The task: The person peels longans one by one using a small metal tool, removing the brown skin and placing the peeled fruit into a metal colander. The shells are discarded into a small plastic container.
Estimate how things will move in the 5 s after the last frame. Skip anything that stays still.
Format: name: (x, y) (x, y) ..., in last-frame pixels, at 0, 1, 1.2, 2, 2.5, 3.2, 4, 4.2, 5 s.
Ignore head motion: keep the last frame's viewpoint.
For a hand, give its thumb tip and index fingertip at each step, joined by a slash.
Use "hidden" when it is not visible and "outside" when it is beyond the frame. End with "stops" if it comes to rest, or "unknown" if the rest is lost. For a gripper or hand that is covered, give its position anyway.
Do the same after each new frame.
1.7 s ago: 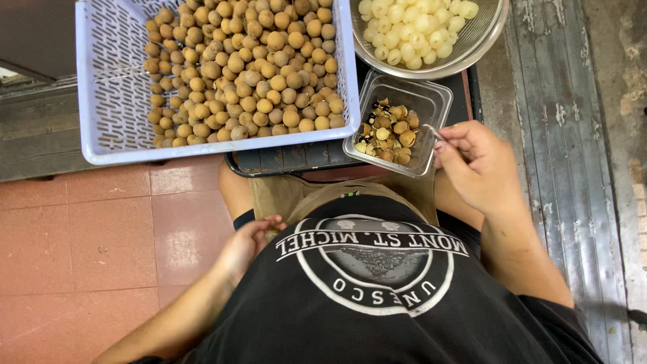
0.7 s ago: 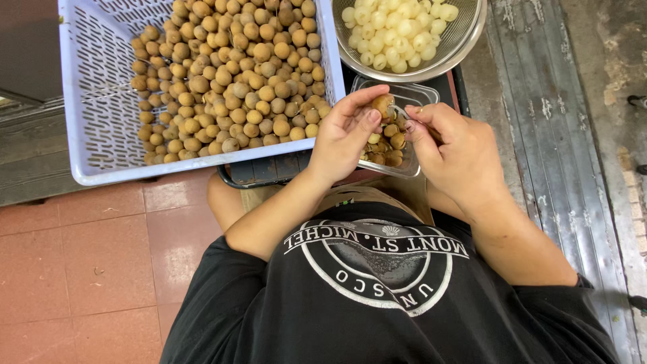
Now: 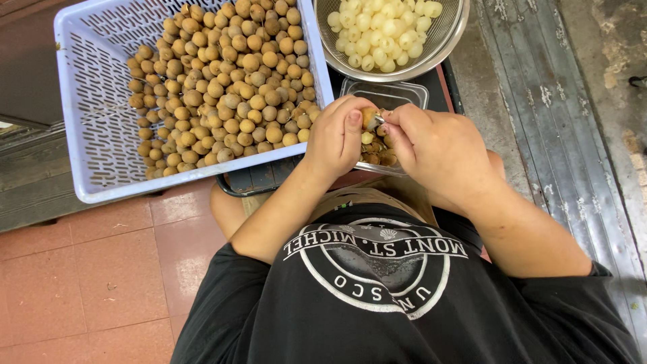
small metal peeling tool: (381, 119) (384, 114) (384, 111) (401, 89) (402, 88) (389, 116) (422, 93) (421, 104) hidden
longan fruit: (369, 118) (373, 115) (371, 112) (365, 108) (368, 116) (372, 122) (377, 113) (354, 93) (374, 116)
left hand: (361, 108)/(374, 109) (367, 90)/(376, 130) (364, 89)/(377, 127) (363, 119)/(365, 87) (367, 122)/(374, 98) (371, 132)/(377, 106) (373, 123)/(375, 101) (355, 106)/(353, 80) (365, 111)/(372, 102)
right hand: (386, 129)/(394, 121) (391, 114)/(388, 133) (391, 109)/(391, 129) (388, 102)/(386, 88) (394, 97)/(397, 91) (388, 125)/(383, 113) (403, 103)/(401, 106) (401, 109)/(399, 112) (392, 121)/(373, 104)

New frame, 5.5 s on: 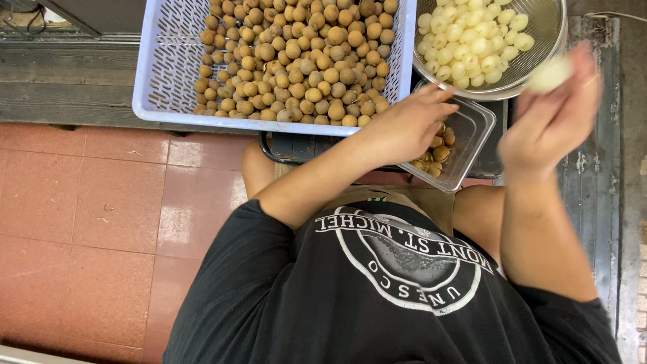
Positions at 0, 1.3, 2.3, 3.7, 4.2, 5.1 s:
longan fruit: hidden (444, 95) (448, 103) (460, 118) stops
left hand: (441, 119)/(458, 103) (430, 91)/(456, 73) (440, 104)/(454, 94) (451, 126)/(466, 102) (451, 132)/(461, 107) (459, 131)/(464, 108)
right hand: (558, 78)/(579, 40) (473, 148)/(479, 108) (473, 123)/(466, 91) (479, 144)/(476, 138) (472, 141)/(477, 134) (477, 140)/(485, 136)

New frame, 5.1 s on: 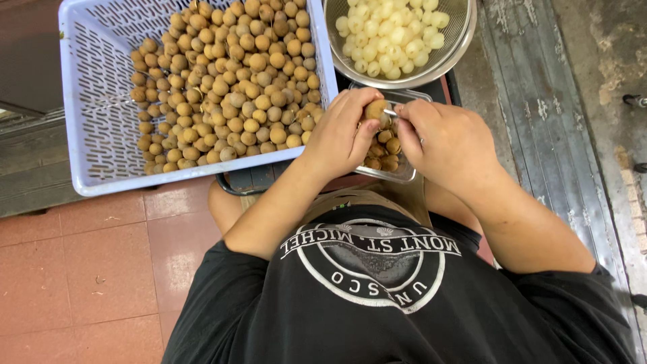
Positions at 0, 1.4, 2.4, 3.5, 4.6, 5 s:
small metal peeling tool: (390, 112) (387, 122) (400, 132) hidden hidden hidden
longan fruit: (375, 110) (372, 119) (379, 133) (376, 115) stops
left hand: (380, 121)/(378, 97) (361, 96)/(369, 138) (373, 127)/(388, 130) (367, 116)/(376, 96) (371, 119)/(374, 96) (373, 122)/(378, 99)
right hand: (400, 123)/(406, 117) (393, 124)/(390, 135) (408, 125)/(399, 143) (393, 121)/(384, 99) stops

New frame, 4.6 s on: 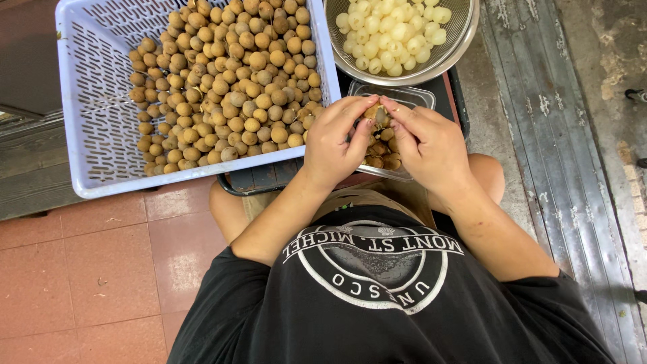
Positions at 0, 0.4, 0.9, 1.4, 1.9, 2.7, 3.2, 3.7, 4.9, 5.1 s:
longan fruit: (377, 115) (379, 118) (375, 117) (385, 126) (387, 130) (370, 103) (383, 115) (464, 22) hidden hidden
longan fruit: hidden hidden hidden hidden hidden hidden hidden hidden (288, 62) (349, 100)
left hand: (370, 120)/(373, 98) (372, 123)/(378, 100) (369, 120)/(376, 99) (376, 131)/(384, 112) (379, 134)/(387, 119) (366, 116)/(363, 89) (372, 117)/(378, 103) (363, 128)/(378, 95) (270, 73)/(281, 49) (334, 94)/(348, 78)
right hand: (394, 124)/(382, 99) (398, 127)/(386, 103) (403, 126)/(395, 113) (407, 141)/(393, 112) (407, 135)/(396, 120) (402, 139)/(398, 111) (399, 132)/(391, 97) (459, 39)/(455, 12) (399, 137)/(383, 125) (390, 134)/(380, 94)

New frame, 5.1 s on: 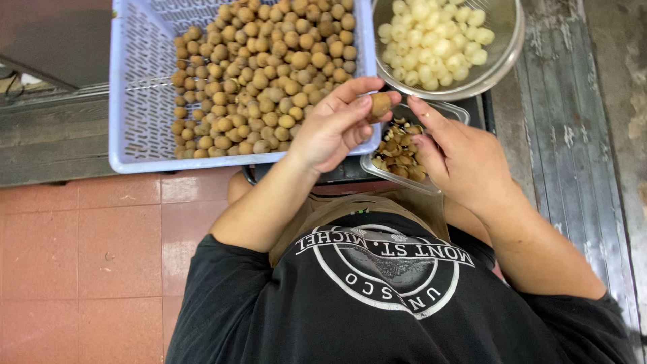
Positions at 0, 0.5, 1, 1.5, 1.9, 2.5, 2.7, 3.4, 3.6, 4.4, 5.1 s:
small metal peeling tool: hidden hidden hidden (422, 144) (411, 126) (409, 123) (410, 126) (410, 134) (412, 130) (402, 133) (403, 138)
longan fruit: (380, 104) (393, 117) (393, 114) (397, 126) (396, 119) (396, 121) (398, 124) (396, 131) (402, 128) (392, 133) (396, 131)
left hand: (366, 97)/(381, 83) (384, 114)/(397, 104) (390, 114)/(391, 111) (383, 126)/(394, 115) (388, 125)/(398, 105) (393, 131)/(393, 108) (397, 131)/(397, 110) (398, 103)/(403, 127) (404, 129)/(405, 117) (396, 104)/(384, 143) (393, 105)/(401, 144)
right hand: (417, 141)/(412, 101) (416, 141)/(400, 103) (407, 123)/(394, 102) (428, 151)/(427, 126) (421, 139)/(415, 129) (415, 134)/(414, 125) (416, 136)/(414, 128) (415, 146)/(423, 140) (419, 142)/(426, 134) (411, 139)/(417, 143) (409, 138)/(406, 156)

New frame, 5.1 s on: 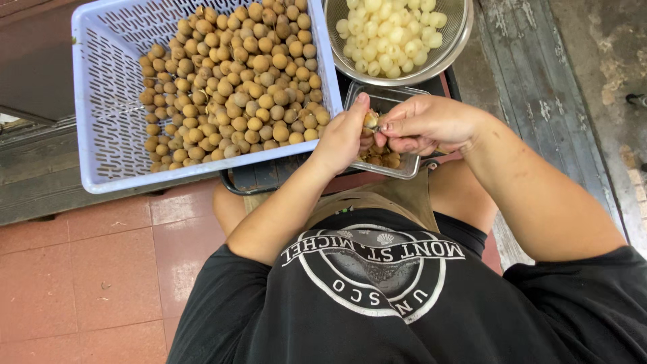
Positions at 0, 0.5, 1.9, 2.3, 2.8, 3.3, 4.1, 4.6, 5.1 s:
small metal peeling tool: (377, 127) (402, 112) hidden (391, 108) (392, 105) hidden hidden hidden hidden
left hand: (363, 94)/(377, 133) (370, 119)/(375, 99) (368, 118)/(375, 96) (374, 114)/(380, 88) (373, 119)/(383, 102) (368, 121)/(364, 77) (373, 118)/(373, 107) (373, 123)/(368, 91) (373, 133)/(373, 90)
right hand: (383, 126)/(381, 145) (416, 115)/(409, 115) (400, 121)/(390, 103) (397, 115)/(384, 105) (403, 113)/(392, 109) (389, 130)/(378, 98) (390, 122)/(382, 108) (403, 124)/(398, 96) (391, 138)/(375, 117)

